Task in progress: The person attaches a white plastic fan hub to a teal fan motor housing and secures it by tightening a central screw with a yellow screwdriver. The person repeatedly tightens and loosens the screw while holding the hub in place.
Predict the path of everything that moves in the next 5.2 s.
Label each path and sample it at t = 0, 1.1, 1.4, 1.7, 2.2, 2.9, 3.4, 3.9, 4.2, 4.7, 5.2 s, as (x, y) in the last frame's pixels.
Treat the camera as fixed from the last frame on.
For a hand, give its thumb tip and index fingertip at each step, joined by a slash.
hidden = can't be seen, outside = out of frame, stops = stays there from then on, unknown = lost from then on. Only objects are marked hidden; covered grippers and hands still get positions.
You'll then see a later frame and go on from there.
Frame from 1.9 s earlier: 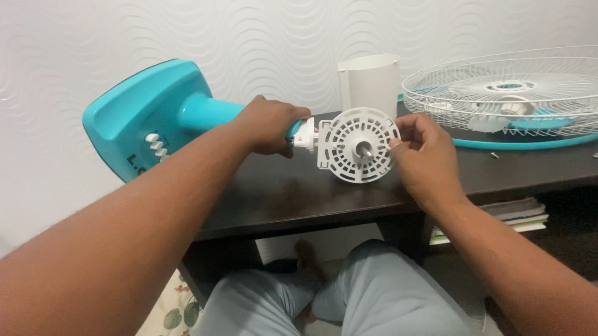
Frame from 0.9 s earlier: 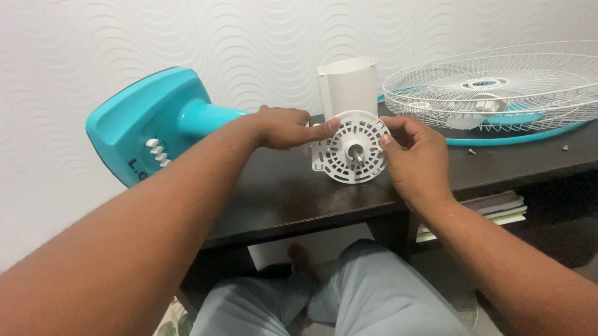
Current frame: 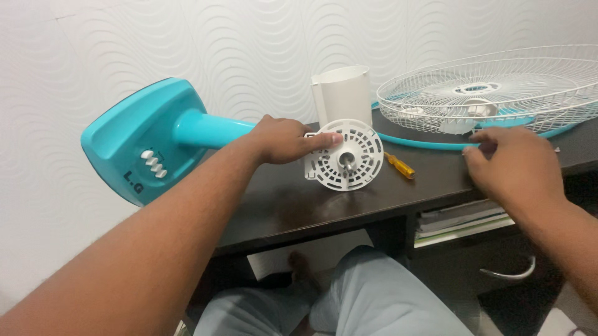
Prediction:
right hand: (467, 149)/(478, 141) (471, 155)/(483, 155) (475, 156)/(481, 156) (454, 155)/(463, 154) (356, 145)/(360, 138) (348, 143)/(356, 139) (344, 143)/(349, 135) (356, 136)/(361, 129) (352, 143)/(355, 133) (349, 144)/(356, 139) (346, 141)/(367, 118)

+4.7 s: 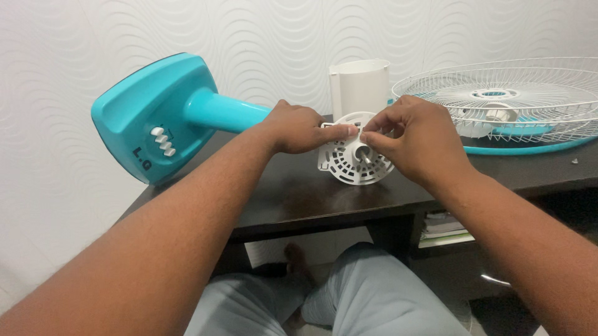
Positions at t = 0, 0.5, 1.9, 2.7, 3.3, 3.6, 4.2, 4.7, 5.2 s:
left hand: (355, 134)/(323, 141) (354, 136)/(320, 143) (353, 136)/(322, 142) (352, 139)/(323, 145) (343, 113)/(328, 139) (328, 119)/(329, 134) (325, 118)/(321, 133) (342, 111)/(323, 143) (325, 120)/(318, 133)
right hand: (364, 139)/(371, 134) (361, 136)/(384, 114) (366, 139)/(370, 139) (370, 135)/(388, 123) (368, 138)/(385, 117) (366, 136)/(383, 116) (379, 135)/(380, 114) (375, 133)/(375, 111) (364, 134)/(372, 107)

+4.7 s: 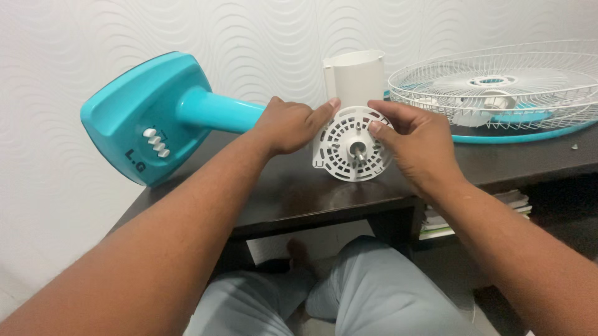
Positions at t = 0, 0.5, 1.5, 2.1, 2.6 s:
left hand: (335, 106)/(318, 139) (319, 116)/(313, 130) stops
right hand: (369, 127)/(369, 105) (358, 129)/(366, 101) (358, 137)/(360, 127) (361, 132)/(366, 128) (361, 128)/(367, 123)

